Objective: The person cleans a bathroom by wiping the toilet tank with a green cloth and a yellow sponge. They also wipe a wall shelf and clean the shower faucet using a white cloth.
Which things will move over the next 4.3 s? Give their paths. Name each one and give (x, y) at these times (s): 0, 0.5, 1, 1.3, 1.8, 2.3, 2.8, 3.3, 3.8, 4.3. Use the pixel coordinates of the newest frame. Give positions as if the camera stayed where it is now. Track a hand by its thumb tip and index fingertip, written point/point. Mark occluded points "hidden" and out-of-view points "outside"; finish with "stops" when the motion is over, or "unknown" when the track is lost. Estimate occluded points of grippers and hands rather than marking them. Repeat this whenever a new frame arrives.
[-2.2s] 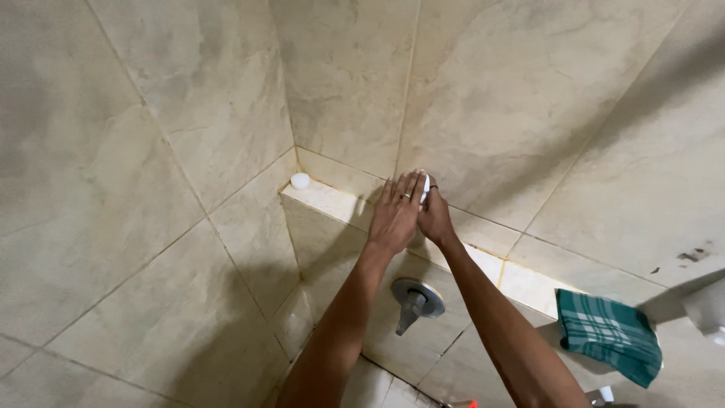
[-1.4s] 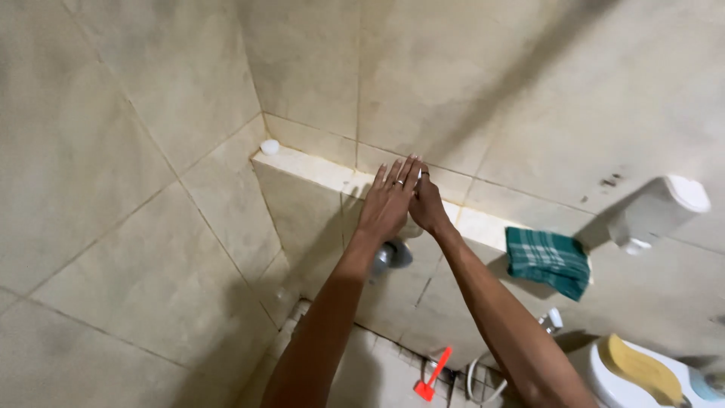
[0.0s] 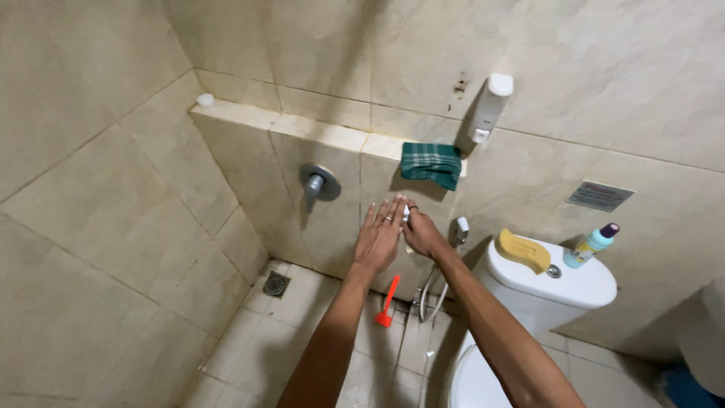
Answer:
small clear spray bottle with white nozzle: (406, 214) (366, 228) (342, 243) (341, 236) (350, 224) (341, 209) (323, 205) (324, 214) stops
left hand: (398, 229)/(402, 198) (354, 243)/(357, 212) (330, 260)/(330, 229) (334, 256)/(330, 228) (337, 249)/(339, 215) (325, 229)/(332, 198) (300, 224)/(312, 195) (309, 230)/(314, 205) stops
right hand: (401, 222)/(405, 197) (361, 235)/(367, 210) (338, 248)/(341, 226) (336, 245)/(339, 224) (346, 233)/(348, 214) (336, 217)/(342, 200) (317, 214)/(327, 197) (318, 232)/(327, 205) stops

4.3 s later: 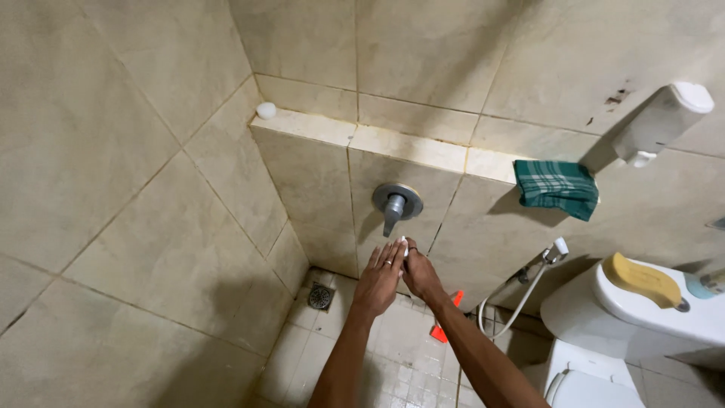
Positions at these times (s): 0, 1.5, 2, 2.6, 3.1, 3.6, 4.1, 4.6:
small clear spray bottle with white nozzle: (406, 248) (393, 232) (393, 224) (394, 222) (397, 214) (400, 211) stops
left hand: (398, 270)/(403, 241) (381, 255)/(386, 227) (381, 247)/(385, 220) (383, 243)/(385, 222) (387, 238)/(387, 220) (388, 239)/(391, 221) (386, 239)/(390, 221) (380, 236)/(385, 219)
right hand: (399, 265)/(407, 235) (388, 239)/(398, 227) (388, 229)/(397, 220) (389, 224)/(399, 216) (393, 216)/(403, 216) (395, 217)/(406, 214) (395, 217)/(406, 217) (393, 212)/(403, 214)

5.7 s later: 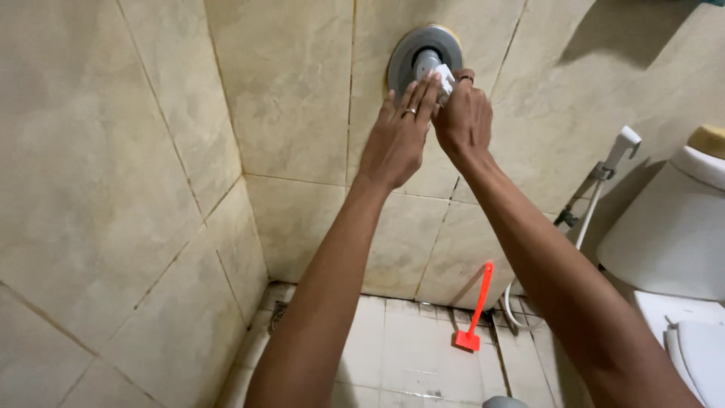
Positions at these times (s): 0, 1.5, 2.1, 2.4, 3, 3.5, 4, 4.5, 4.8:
small clear spray bottle with white nozzle: (444, 82) (418, 79) (411, 92) (407, 106) (407, 115) (415, 123) (417, 134) (426, 135) (437, 133)
left hand: (418, 119)/(433, 74) (408, 117)/(411, 67) (399, 127)/(401, 81) (387, 146)/(398, 97) (396, 152)/(397, 107) (403, 158)/(405, 115) (411, 170)/(408, 126) (412, 174)/(418, 128) (428, 170)/(429, 126)
right hand: (433, 94)/(454, 79) (414, 85)/(431, 80) (404, 95)/(422, 92) (402, 103)/(422, 107) (401, 120)/(422, 113) (408, 128)/(427, 120) (413, 135)/(430, 132) (419, 136)/(436, 133) (432, 133)/(450, 132)

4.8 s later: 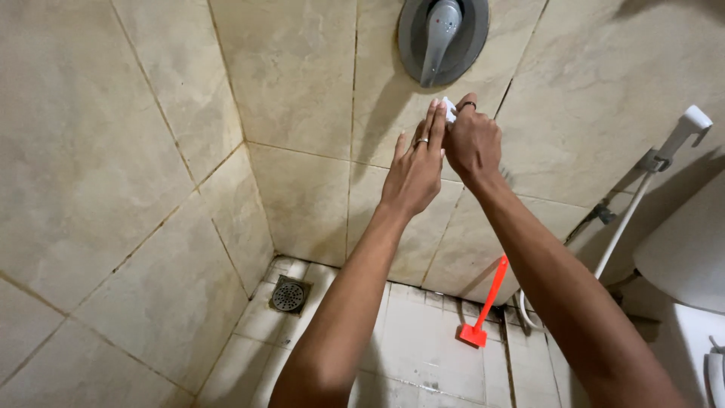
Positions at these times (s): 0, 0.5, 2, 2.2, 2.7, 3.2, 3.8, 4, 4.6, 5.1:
small clear spray bottle with white nozzle: (449, 111) (461, 93) (427, 40) (426, 44) (420, 55) (413, 75) (404, 99) (406, 110) (430, 117) (448, 116)
left hand: (434, 154)/(437, 102) (445, 139)/(449, 84) (411, 92)/(415, 28) (407, 93)/(411, 29) (405, 105)/(407, 44) (401, 120)/(399, 63) (394, 140)/(389, 88) (396, 151)/(390, 101) (419, 158)/(417, 109) (436, 155)/(439, 107)
right hand: (443, 111)/(464, 111) (451, 92)/(471, 91) (418, 45)/(444, 38) (418, 45)/(442, 42) (412, 58)/(434, 52) (404, 75)/(428, 72) (396, 101)/(415, 95) (398, 111)/(418, 110) (422, 119)/(442, 118) (440, 116)/(455, 119)

